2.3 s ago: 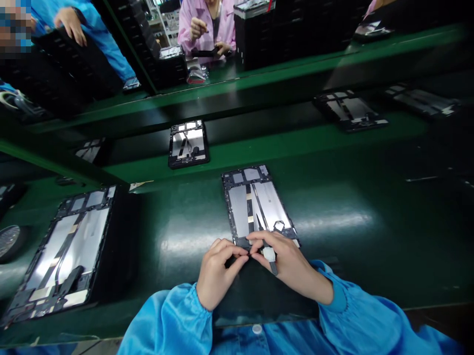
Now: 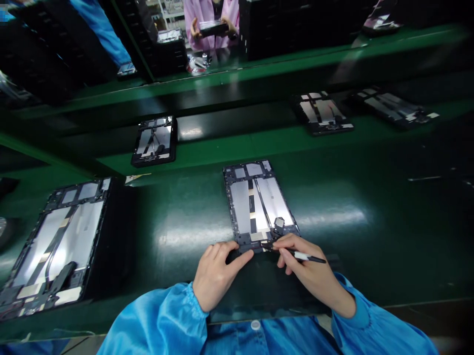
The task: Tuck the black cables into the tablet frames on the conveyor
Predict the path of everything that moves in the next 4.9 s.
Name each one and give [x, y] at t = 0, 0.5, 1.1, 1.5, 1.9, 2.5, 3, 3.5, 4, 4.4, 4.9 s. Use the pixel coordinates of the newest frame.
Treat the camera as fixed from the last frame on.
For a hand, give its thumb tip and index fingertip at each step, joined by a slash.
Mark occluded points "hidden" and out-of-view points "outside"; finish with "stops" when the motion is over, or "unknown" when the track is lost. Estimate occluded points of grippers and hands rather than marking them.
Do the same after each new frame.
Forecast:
open tablet frame with black cables: [259, 205] [259, 205] [259, 205] [259, 205] [259, 205] [259, 205] [259, 205] [259, 205] [259, 205] [259, 205] [217, 199]
black tweezers with white band: [300, 255] [287, 268] [293, 261] [287, 262] [274, 221] [265, 220] [266, 219] [285, 227] [285, 226] [286, 224] [262, 193]
left hand: [238, 258]/[251, 251] [236, 260]/[247, 253] [254, 296]/[267, 290] [255, 294]/[271, 294] [236, 265]/[246, 259] [235, 263]/[245, 255] [237, 264]/[249, 254] [236, 261]/[248, 253] [236, 260]/[250, 250] [242, 258]/[257, 247] [236, 236]/[239, 221]
right hand: [280, 247]/[275, 251] [269, 262]/[257, 260] [274, 266]/[278, 268] [269, 268]/[275, 274] [255, 232]/[263, 234] [249, 230]/[255, 232] [250, 229]/[256, 232] [267, 232]/[271, 237] [267, 231]/[271, 236] [268, 229]/[274, 237] [246, 190]/[238, 195]

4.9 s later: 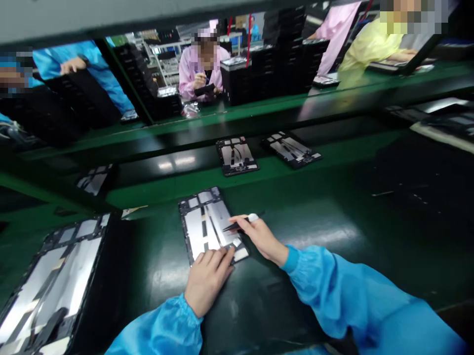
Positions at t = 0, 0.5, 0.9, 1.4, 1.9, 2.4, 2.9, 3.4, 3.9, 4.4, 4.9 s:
open tablet frame with black cables: [211, 227] [160, 172] stops
open tablet frame with black cables: [236, 156] [236, 156] [231, 164] [247, 230] stops
black tweezers with white band: [251, 218] [251, 174] [258, 177] [296, 258] [262, 278] [261, 276] [259, 279] [283, 272] [284, 272] [282, 271] [276, 277]
left hand: [232, 263]/[234, 248] [198, 187]/[201, 173] [209, 187]/[208, 176] [232, 280]/[229, 258] [243, 277]/[245, 274] [242, 276]/[242, 279] [232, 288]/[242, 277] [232, 287]/[243, 273] [232, 286]/[243, 273] [232, 286]/[243, 273] [230, 286]/[241, 277]
right hand: [237, 216]/[231, 221] [250, 175]/[249, 165] [251, 175]/[254, 169] [285, 261]/[280, 246] [251, 270]/[243, 272] [251, 268]/[241, 265] [255, 268]/[239, 265] [265, 270]/[251, 259] [266, 269]/[261, 270] [263, 269]/[258, 271] [260, 275]/[253, 276]

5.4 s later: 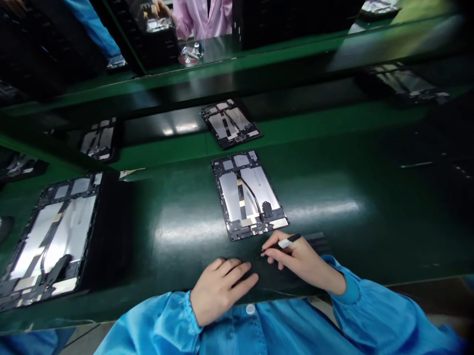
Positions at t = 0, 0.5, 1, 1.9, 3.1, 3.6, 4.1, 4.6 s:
black tweezers with white band: [284, 244] [278, 251] [255, 204] [253, 206] [253, 207] [274, 211] [272, 212] [277, 210]
left hand: [243, 281]/[256, 272] [245, 282]/[262, 282] [229, 246]/[236, 239] [229, 247]/[236, 240] [228, 247]/[237, 239] [228, 244]/[240, 237] [229, 247]/[241, 238] [234, 246]/[242, 237]
right hand: [263, 249]/[263, 253] [260, 256]/[267, 262] [238, 215]/[246, 216] [240, 216]/[244, 218] [240, 216]/[245, 218] [257, 214]/[262, 221] [256, 216]/[261, 222] [260, 213]/[265, 220]

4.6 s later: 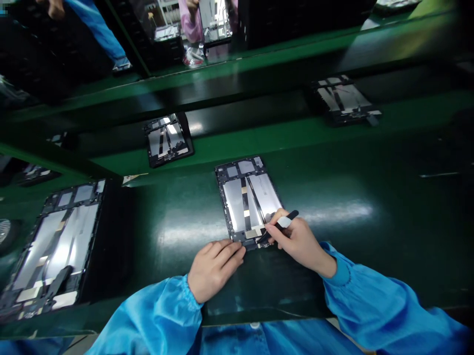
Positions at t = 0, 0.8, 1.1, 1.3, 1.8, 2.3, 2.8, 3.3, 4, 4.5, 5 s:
open tablet frame with black cables: [168, 139] [148, 134] [159, 135] [164, 136] [199, 166] [253, 210] [253, 206] stops
black tweezers with white band: [284, 222] [291, 211] [292, 209] [293, 209] [304, 199] [298, 236] [288, 259] [264, 252] [262, 254] [260, 256] [289, 262]
left hand: [238, 259]/[247, 249] [161, 141]/[152, 138] [151, 147]/[145, 148] [156, 139]/[150, 141] unknown
right hand: [266, 224]/[271, 232] [274, 207]/[268, 207] [274, 203]/[265, 201] [276, 202]/[265, 197] [292, 191]/[283, 177] [287, 244]/[283, 212] [274, 247]/[263, 233] [251, 246]/[239, 238] [253, 250]/[238, 237] [254, 248]/[236, 238] [269, 253]/[256, 242]

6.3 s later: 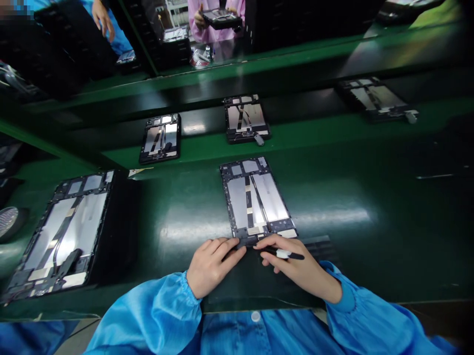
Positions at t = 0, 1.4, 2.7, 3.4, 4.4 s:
black tweezers with white band: [282, 254] [274, 216] [255, 211] [280, 222] [281, 219]
left hand: [235, 258]/[246, 250] [245, 277]/[259, 272] [235, 256]/[243, 248] [232, 256]/[244, 246] [237, 250]/[254, 240]
right hand: [264, 253]/[259, 251] [255, 230]/[265, 232] [241, 225]/[248, 229] [265, 226]/[269, 233] [265, 223]/[271, 230]

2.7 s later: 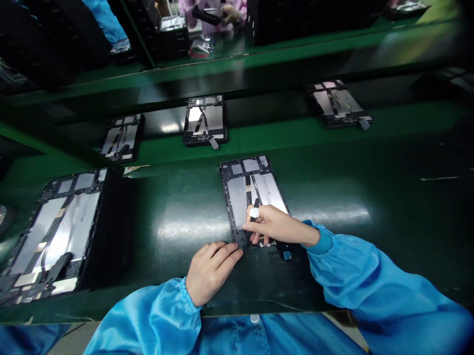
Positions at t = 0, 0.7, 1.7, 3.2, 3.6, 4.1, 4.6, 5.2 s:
open tablet frame with black cables: [205, 120] [205, 120] [205, 120] [165, 124] [227, 189] [257, 203] [256, 199] [256, 199]
black tweezers with white band: [255, 212] [281, 225] [282, 221] [298, 205] [309, 204] [312, 209] [265, 250] [264, 248]
left hand: [234, 258]/[242, 251] [231, 259]/[243, 249] [236, 253]/[254, 242] [149, 124]/[145, 126] [198, 187]/[194, 183] [231, 232]/[228, 212] [243, 247]/[244, 243] [242, 247]/[242, 248]
right hand: [241, 227]/[247, 231] [265, 229]/[269, 236] [265, 225]/[272, 233] [282, 197]/[269, 194] [297, 194]/[286, 183] [297, 204]/[295, 187] [251, 240]/[238, 230] [252, 244]/[238, 227]

